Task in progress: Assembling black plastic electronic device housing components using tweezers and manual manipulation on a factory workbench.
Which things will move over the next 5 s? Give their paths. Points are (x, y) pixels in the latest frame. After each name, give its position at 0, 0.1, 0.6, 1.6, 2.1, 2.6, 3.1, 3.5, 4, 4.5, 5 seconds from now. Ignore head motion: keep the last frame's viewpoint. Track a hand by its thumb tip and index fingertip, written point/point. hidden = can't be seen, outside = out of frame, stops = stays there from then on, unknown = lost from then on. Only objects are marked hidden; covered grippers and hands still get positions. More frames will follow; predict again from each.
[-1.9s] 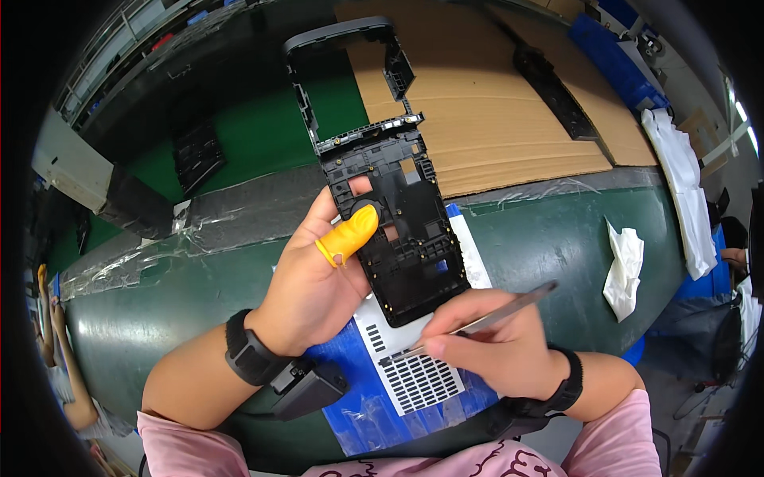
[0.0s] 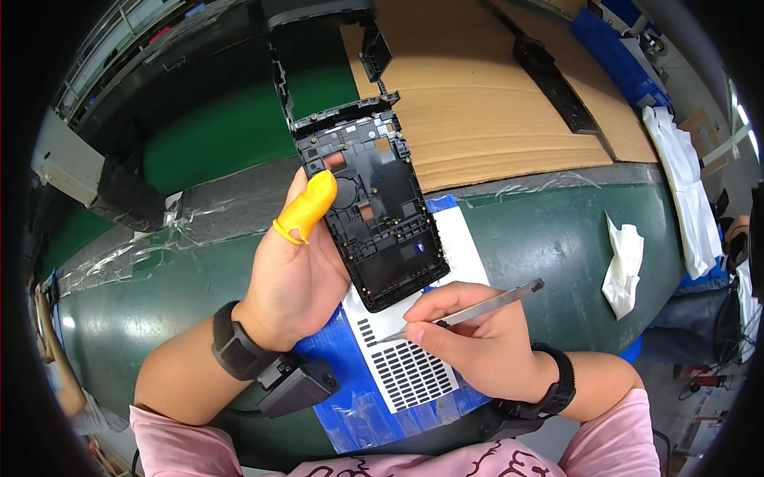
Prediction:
black plastic device housing: (358, 173) (360, 174) (407, 230) (416, 238) (387, 222) (73, 219) stops
black plastic device housing: (556, 88) (556, 88) (556, 88) (556, 88) (556, 88) (556, 88) (556, 88) (556, 88) (556, 88) (503, 61) (274, 223)
metal tweezers: (466, 314) (462, 315) (523, 265) (522, 275) (545, 217) (479, 219) (484, 229) (418, 292) (444, 270) (430, 261) (646, 250)
large brown cardboard sheet: (472, 101) (472, 101) (472, 101) (472, 101) (472, 101) (472, 101) (472, 101) (467, 87) (465, 99) (448, 81) (448, 81)
left hand: (322, 177)/(352, 152) (322, 177)/(355, 154) (363, 222)/(406, 209) (394, 261)/(412, 215) (340, 225)/(348, 179) (248, 152)/(250, 134) (343, 102)/(348, 92) (530, 73)/(518, 84) (500, 53)/(496, 59) (464, 34)/(460, 37) (221, 198)/(245, 183)
right hand: (415, 329)/(412, 318) (413, 331)/(410, 320) (492, 277)/(489, 246) (477, 289)/(473, 264) (513, 212)/(508, 202) (446, 225)/(443, 220) (440, 264)/(437, 257) (400, 364)/(401, 356) (420, 329)/(408, 315) (408, 327)/(403, 313) (655, 268)/(647, 243)

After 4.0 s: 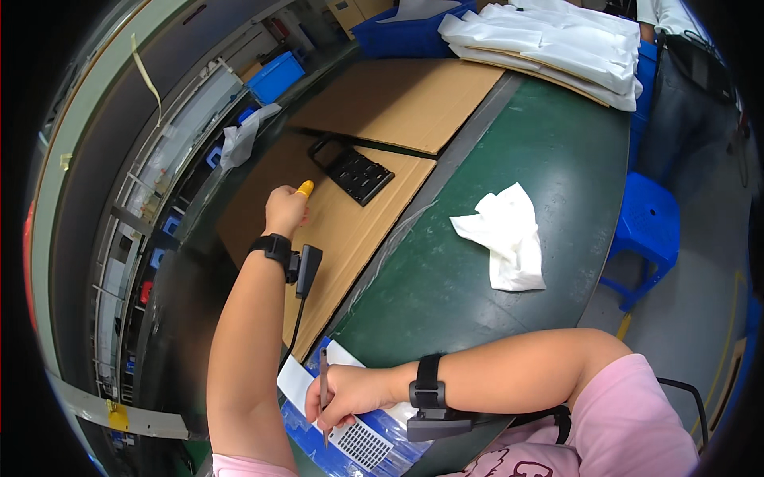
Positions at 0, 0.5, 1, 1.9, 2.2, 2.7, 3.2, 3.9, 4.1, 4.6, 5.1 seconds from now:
black plastic device housing: (353, 171) (296, 205) (245, 417) (262, 412) (255, 426) (255, 423) (249, 418) (233, 413) (235, 391) (279, 390) (286, 392)
metal tweezers: (323, 394) (315, 393) (413, 281) hidden (151, 15) (336, 399) (336, 399) (333, 403) (317, 402) stops
left hand: (295, 195)/(300, 198) (270, 208)/(271, 212) (235, 413)/(239, 402) (269, 432)/(264, 406) (254, 429)/(255, 411) (249, 423)/(254, 408) (251, 424)/(243, 403) (240, 424)/(232, 401) (237, 403)/(237, 376) (271, 414)/(268, 379) (276, 416)/(271, 380)
right hand: (323, 430)/(320, 425) (321, 431)/(318, 425) (440, 282)/(414, 271) unknown

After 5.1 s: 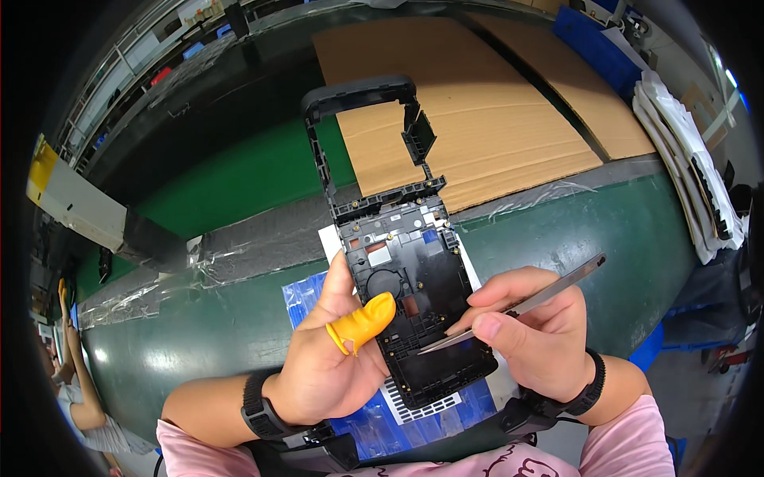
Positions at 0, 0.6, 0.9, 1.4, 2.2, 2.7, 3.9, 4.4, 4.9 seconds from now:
black plastic device housing: (401, 262) (397, 261) (387, 246) (353, 199) (403, 249) (417, 268) (302, 173) (251, 166) (251, 166)
metal tweezers: (516, 308) (511, 305) (511, 298) (455, 315) (514, 289) (513, 292) (511, 286) (465, 293) (461, 276)
left hand: (385, 297)/(385, 231) (399, 311)/(386, 230) (412, 335)/(371, 218) (334, 217)/(336, 171) (349, 239)/(391, 218) (376, 269)/(405, 236) (241, 165)/(253, 148) (326, 213)/(335, 204) (323, 211)/(331, 202)
right hand: (484, 327)/(474, 297) (478, 324)/(469, 298) (479, 310)/(475, 286) (417, 332)/(412, 320) (488, 297)/(480, 267) (483, 303)/(475, 272) (477, 297)/(467, 271) (433, 312)/(423, 302) (426, 304)/(415, 299)

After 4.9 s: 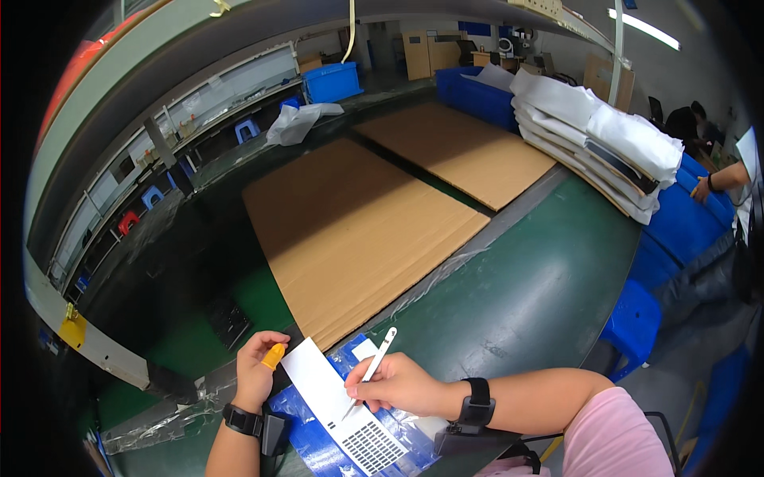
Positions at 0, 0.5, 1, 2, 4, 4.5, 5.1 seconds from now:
metal tweezers: (372, 367) (387, 367) (386, 359) (387, 358) (375, 408) stops
right hand: (352, 390)/(347, 389) (366, 389)/(361, 388) (369, 382)/(364, 378) (366, 378)/(364, 376) unknown

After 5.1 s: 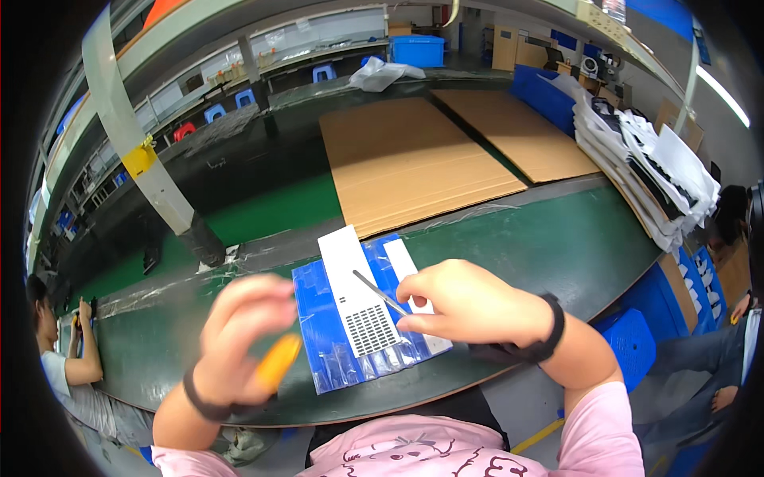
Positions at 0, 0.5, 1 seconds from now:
metal tweezers: (382, 296) (387, 273) (396, 255)
left hand: (294, 338)/(290, 318) (304, 276)/(313, 276) (304, 279)/(313, 276)
right hand: (409, 325)/(413, 303) (387, 272)/(392, 279) (400, 241)/(400, 251)

